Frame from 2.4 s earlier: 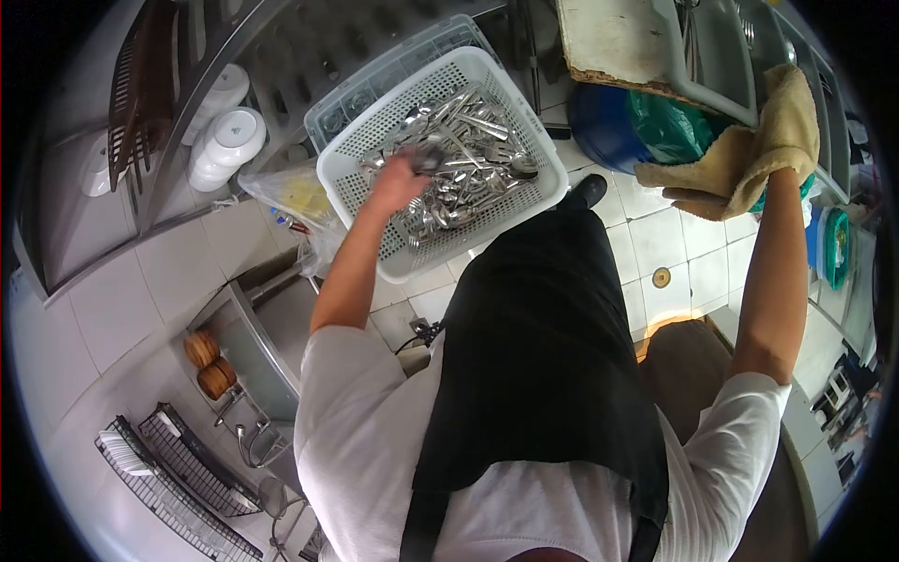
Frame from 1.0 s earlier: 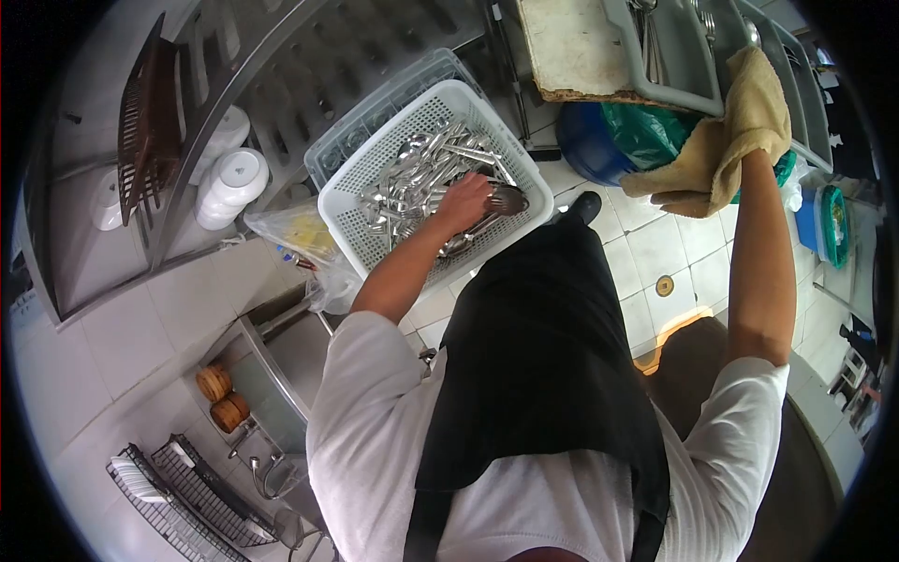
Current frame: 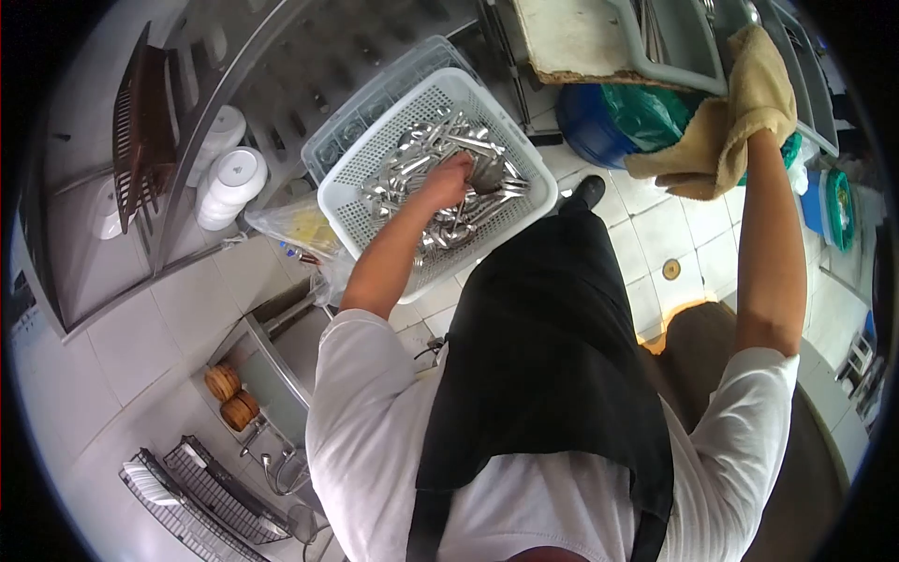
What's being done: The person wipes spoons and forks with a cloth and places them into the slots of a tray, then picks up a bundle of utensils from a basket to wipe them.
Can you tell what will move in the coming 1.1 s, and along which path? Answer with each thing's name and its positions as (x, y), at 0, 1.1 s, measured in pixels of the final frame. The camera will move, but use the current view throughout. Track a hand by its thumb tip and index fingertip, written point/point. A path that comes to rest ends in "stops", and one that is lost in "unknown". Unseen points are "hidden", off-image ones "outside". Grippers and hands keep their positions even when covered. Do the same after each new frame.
bundle of spoons and forks: (478, 174) (398, 151)
left hand: (467, 185)/(467, 176) (422, 153)/(419, 159)

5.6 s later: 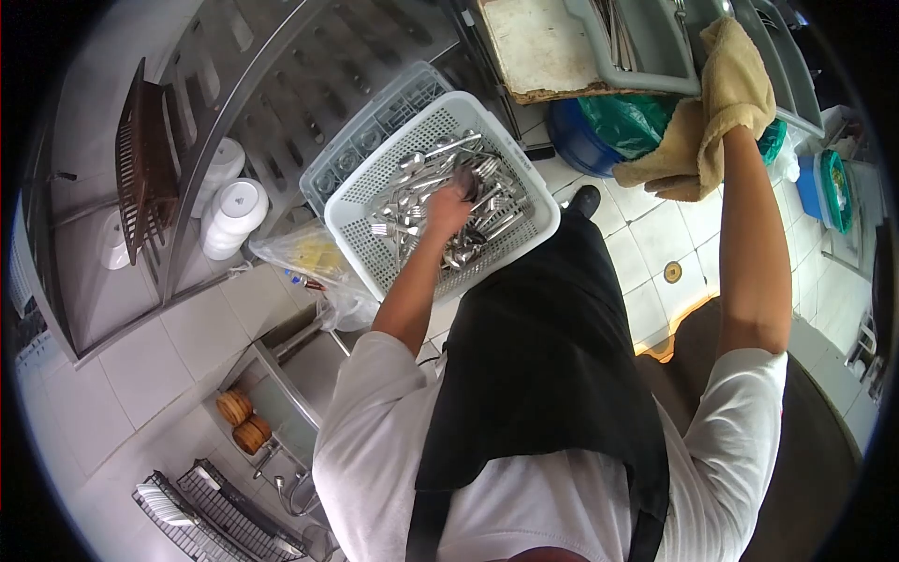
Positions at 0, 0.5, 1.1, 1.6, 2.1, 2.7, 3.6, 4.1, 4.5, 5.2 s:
beige cloth: (716, 112) (713, 116) (710, 120) (706, 119) (707, 117) (708, 114) (710, 116) (707, 120) (733, 164) (720, 232)
bundle of spoons and forks: (462, 190) (437, 162) (457, 168) (396, 242) (418, 197) (463, 188) (410, 211) (381, 239) (351, 237) (336, 285)
left hand: (472, 204)/(462, 194) (454, 161)/(457, 158) (472, 177)/(470, 189) (421, 254)/(422, 249) (435, 200)/(444, 192) (462, 186)/(459, 180) (424, 225)/(425, 229) (404, 253)/(406, 247) (382, 230)/(382, 216) (360, 257)/(353, 251)
right hand: (720, 37)/(712, 31) (721, 36)/(714, 32) (713, 34)/(711, 33) (709, 35)/(704, 29) (708, 33)/(703, 32) (715, 37)/(710, 31) (721, 46)/(712, 32) (716, 37)/(712, 28) (776, 118)/(775, 99) (731, 219)/(734, 192)

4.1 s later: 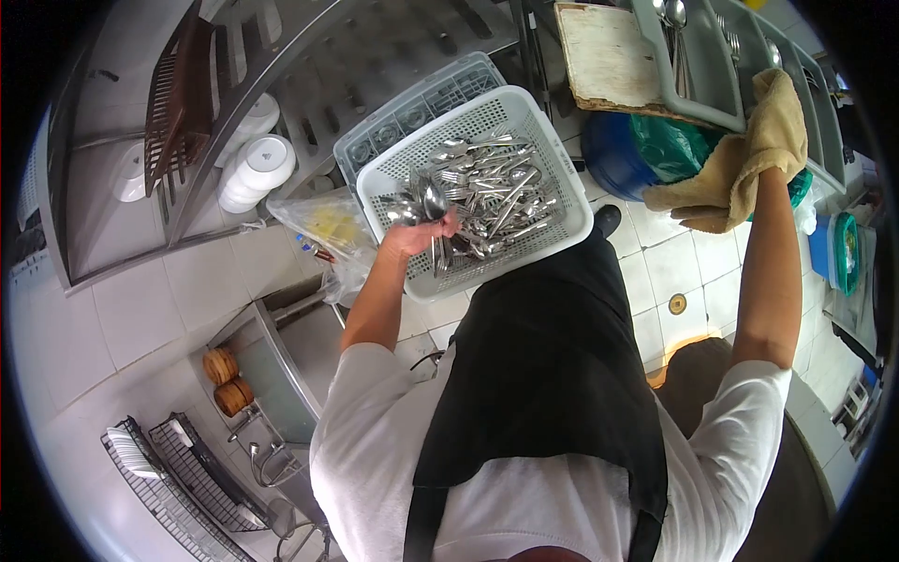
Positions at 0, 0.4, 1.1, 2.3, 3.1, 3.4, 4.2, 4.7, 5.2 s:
beige cloth: (747, 157) (765, 199) (747, 257) (573, 394) (546, 446) (515, 503) (522, 466) (519, 502) (538, 478)
bundle of spoons and forks: (421, 211) (391, 204) (369, 247) (506, 472) (466, 456) (499, 529) (553, 472) (526, 487) (517, 461)
left hand: (442, 228)/(445, 224) (425, 202)/(426, 188) (401, 223)/(394, 216) (535, 459)/(508, 436) (499, 483)/(482, 455) (457, 496)/(452, 480) (428, 457)/(415, 445) (456, 503)/(437, 489) (445, 468)/(447, 452)
right hand: (767, 86)/(764, 77) (808, 165)/(809, 149) (759, 246)/(764, 224) (578, 386)/(553, 372) (516, 450)/(505, 447) (480, 515)/(463, 498) (558, 471)/(545, 471) (532, 504)/(527, 483) (542, 477)/(529, 473)

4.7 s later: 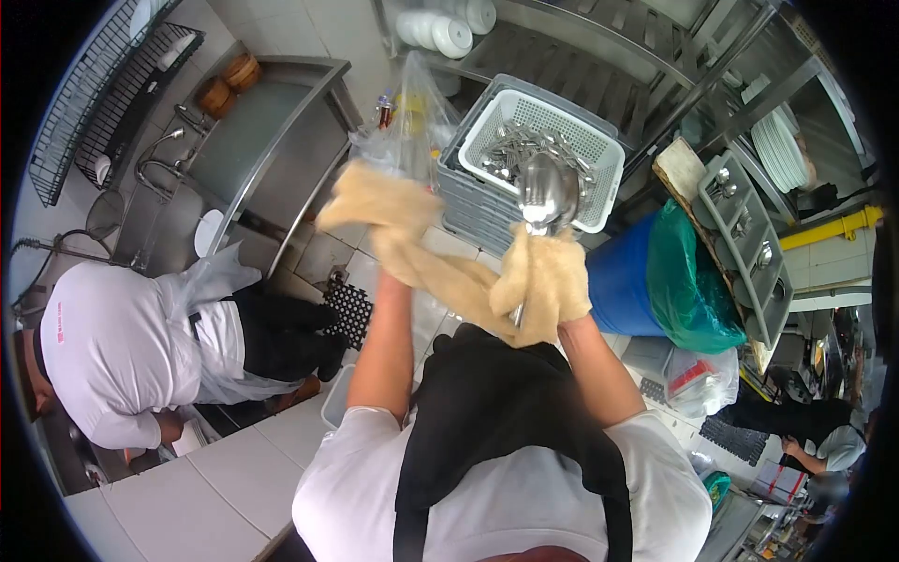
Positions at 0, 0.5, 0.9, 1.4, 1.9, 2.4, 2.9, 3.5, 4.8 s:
beige cloth: (464, 270) (484, 280) (490, 298) (502, 277) (527, 282) (519, 258) (594, 265) (644, 270) (653, 223)
bundle of spoons and forks: (545, 204) (505, 227) (448, 288) (547, 233) (563, 234) (578, 241) (620, 247) (652, 266) (679, 236)
left hand: (400, 220)/(403, 193) (451, 174)/(474, 164) (478, 210)/(502, 204) (486, 198)/(512, 197) (504, 221)/(520, 217) (502, 171)/(528, 166) (609, 191)/(607, 180) (666, 202)/(661, 199) (643, 173)/(661, 184)
right hand: (515, 243)/(517, 232) (488, 284)/(480, 269) (483, 316)/(474, 300) (507, 252)/(514, 233) (544, 273)/(540, 251) (565, 287)/(553, 267) (606, 279)/(594, 266) (624, 287)/(626, 273) (658, 244)/(672, 233)

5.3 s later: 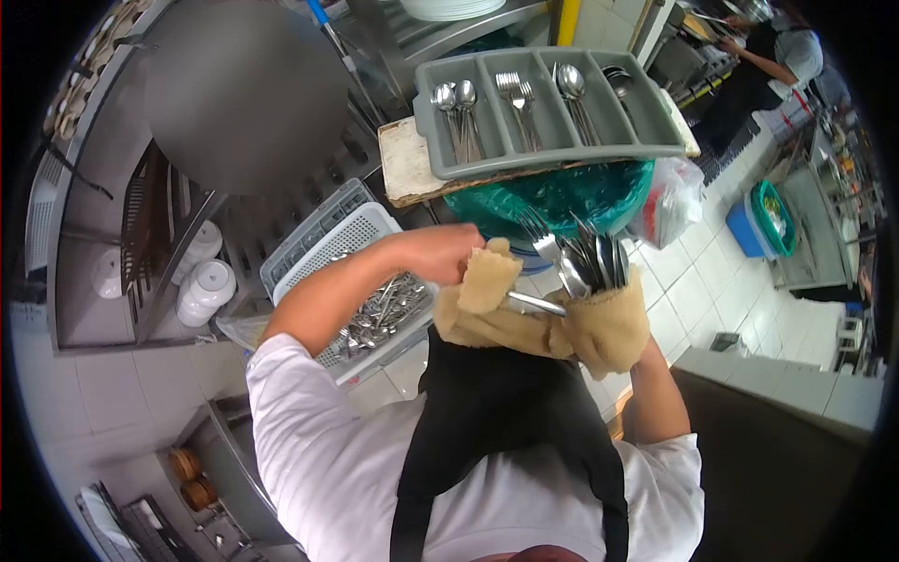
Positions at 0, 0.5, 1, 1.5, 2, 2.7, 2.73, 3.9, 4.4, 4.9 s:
beige cloth: (541, 320) (615, 236) (643, 254) (605, 254) (625, 251) (599, 228) (600, 228) (634, 288) (617, 292) (605, 289)
bundle of spoons and forks: (593, 270) (666, 253) (673, 226) (631, 234) (681, 262) (663, 287) (667, 286) (672, 261) (647, 262) (634, 260)
large steel spoon: (527, 301) (625, 239) (610, 143) (570, 131) (601, 94) hidden hidden hidden hidden hidden
steel fork: (548, 247) (641, 199) (669, 172) (622, 187) (662, 217) (633, 220) (637, 217) (586, 187) hidden hidden
left hand: (466, 280)/(469, 272) (577, 140)/(598, 137) (621, 209)/(629, 199) (600, 203)/(608, 195) (625, 136)/(644, 151) (591, 138)/(585, 108) (595, 144)/(589, 113) (631, 247)/(636, 235) (621, 249)/(626, 232) (603, 243)/(602, 217)
right hand: (574, 322)/(570, 303) (621, 286)/(622, 260) (639, 254)/(649, 223) (607, 264)/(617, 246) (630, 279)/(640, 253) (632, 291)/(648, 266) (633, 291)/(650, 265) (634, 282)/(643, 262) (599, 305)/(596, 293) (594, 298)/(598, 277)

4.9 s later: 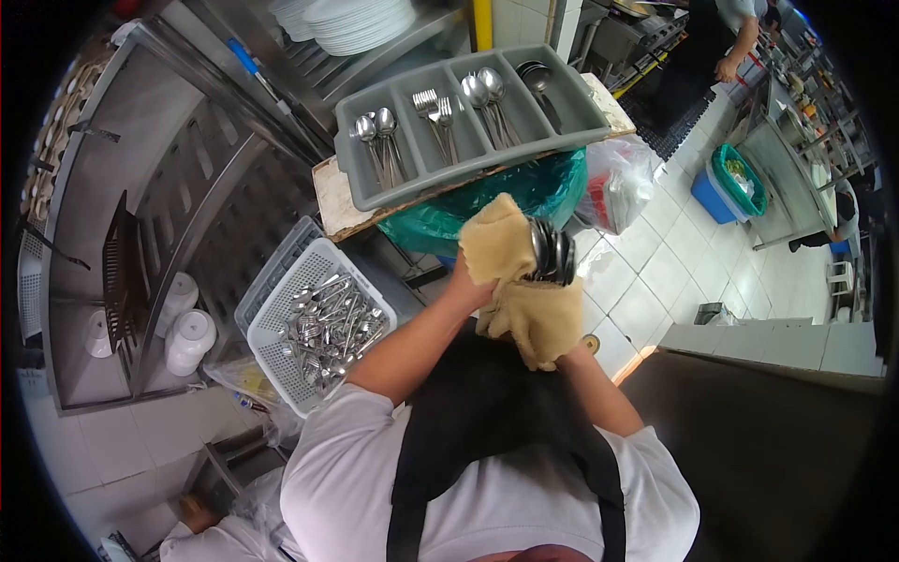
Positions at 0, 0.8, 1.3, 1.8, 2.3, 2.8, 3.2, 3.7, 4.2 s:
beige cloth: (523, 292) (519, 322) (464, 253) (466, 260) (498, 262) (481, 265) (493, 305) (479, 258) (494, 284)
bundle of spoons and forks: (551, 257) (535, 279) (579, 241) (525, 252) (543, 225) (504, 222) (515, 265) (545, 254) (522, 237)
steel spoon: hidden hidden (513, 218) (471, 256) (447, 185) hidden hidden hidden hidden
steel spoon: hidden hidden hidden hidden hidden hidden (488, 300) (463, 252) (439, 207)
left hand: (512, 247)/(509, 221) (464, 297)/(479, 280) (408, 213)/(443, 192) (421, 177)/(427, 161) (487, 240)/(493, 224) (457, 209)/(464, 195) (444, 287)/(463, 274) (440, 205)/(455, 193) (475, 261)/(473, 240)
right hand: (513, 302)/(515, 281) (532, 332)/(529, 303) (535, 295)/(530, 283) (488, 318)/(484, 291) (500, 272)/(502, 249) (474, 271)/(476, 251) (521, 312)/(521, 294) (493, 298)/(501, 270) (490, 273)/(493, 263)

